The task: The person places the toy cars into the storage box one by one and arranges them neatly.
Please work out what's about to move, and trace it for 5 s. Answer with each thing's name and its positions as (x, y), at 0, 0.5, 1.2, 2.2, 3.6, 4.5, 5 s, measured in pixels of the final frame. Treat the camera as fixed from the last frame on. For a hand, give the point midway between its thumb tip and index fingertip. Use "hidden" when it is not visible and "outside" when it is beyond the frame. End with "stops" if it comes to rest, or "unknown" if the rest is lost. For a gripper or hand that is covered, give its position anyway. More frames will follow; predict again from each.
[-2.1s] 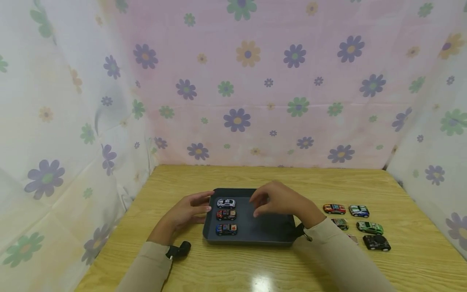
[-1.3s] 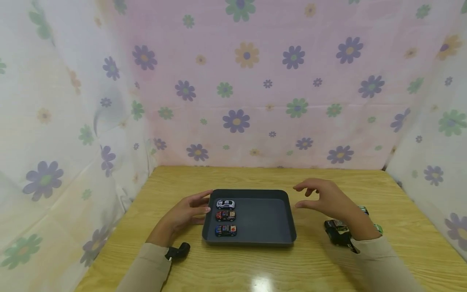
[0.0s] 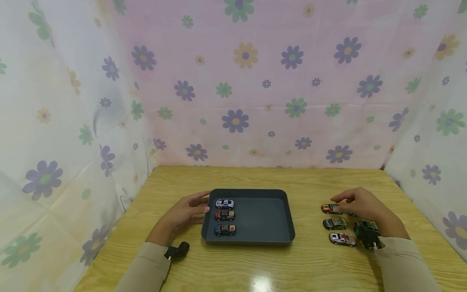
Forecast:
red and orange toy car: (332, 208) (331, 208) (331, 209) (328, 208) (306, 197) (279, 189) (269, 194)
right hand: (327, 205) (328, 208) (328, 208) (326, 209) (303, 197) (279, 190) (268, 193)

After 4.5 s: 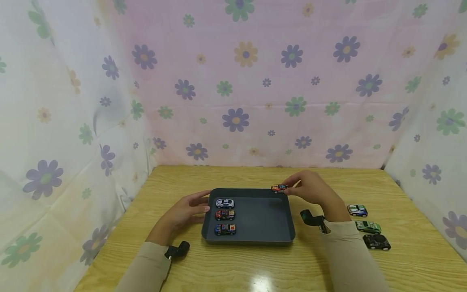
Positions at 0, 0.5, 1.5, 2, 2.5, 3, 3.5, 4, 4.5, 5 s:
red and orange toy car: (279, 188) (269, 193) (258, 201) (255, 203) stops
right hand: (279, 189) (268, 192) (254, 201) (252, 203) (251, 203) (252, 203) (252, 203) (251, 203) (253, 202) (256, 198)

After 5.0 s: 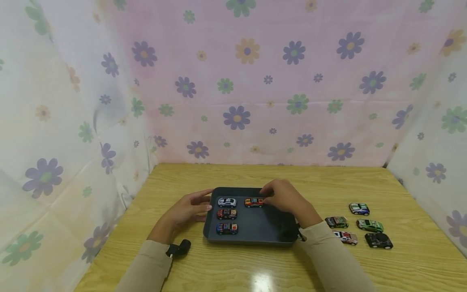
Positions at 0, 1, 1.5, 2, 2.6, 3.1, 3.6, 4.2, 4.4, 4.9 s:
dark green and black toy car: (336, 221) (336, 221) (336, 221) (336, 221) (336, 222) (335, 221) (331, 222) (324, 220) (323, 219) (321, 217)
right hand: (257, 197) (294, 198) (317, 199) (331, 212) (331, 221) (331, 222) (328, 223) (320, 221) stops

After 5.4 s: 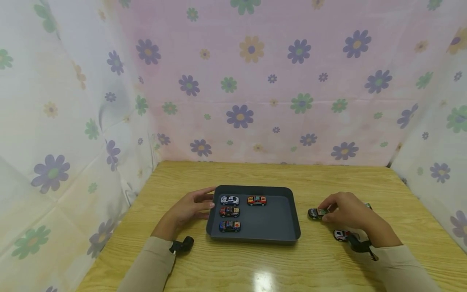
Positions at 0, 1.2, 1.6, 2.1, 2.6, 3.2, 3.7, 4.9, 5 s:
dark green and black toy car: (318, 214) (290, 199) (278, 196) (269, 201) (263, 208) (261, 210) stops
right hand: (315, 215) (288, 201) (276, 198) (266, 203) (260, 209) stops

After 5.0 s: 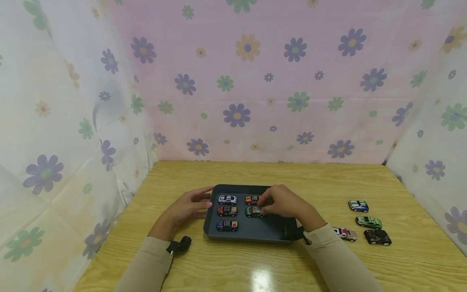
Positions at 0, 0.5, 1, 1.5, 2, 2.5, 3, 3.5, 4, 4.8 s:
white and red toy car: (344, 234) (344, 234) (344, 234) (344, 234) (344, 234) (344, 234) (342, 235) (343, 236) (342, 235) (332, 224)
right hand: (254, 210) (258, 205) (277, 200) (305, 206) (327, 219) (341, 231) (343, 235) (340, 236) (339, 235) (330, 225)

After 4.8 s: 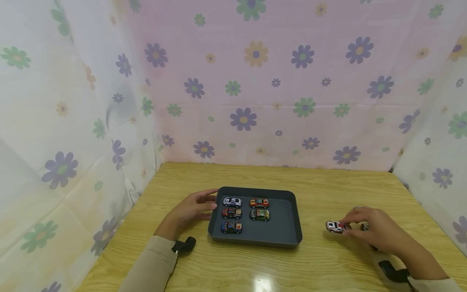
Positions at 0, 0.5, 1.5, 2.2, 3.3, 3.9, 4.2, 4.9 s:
white and red toy car: (338, 227) (330, 222) (307, 215) (290, 213) (268, 218) (264, 222) (263, 225) (260, 228)
right hand: (335, 230) (327, 225) (304, 218) (287, 216) (265, 221) (261, 223) (259, 225) (257, 229)

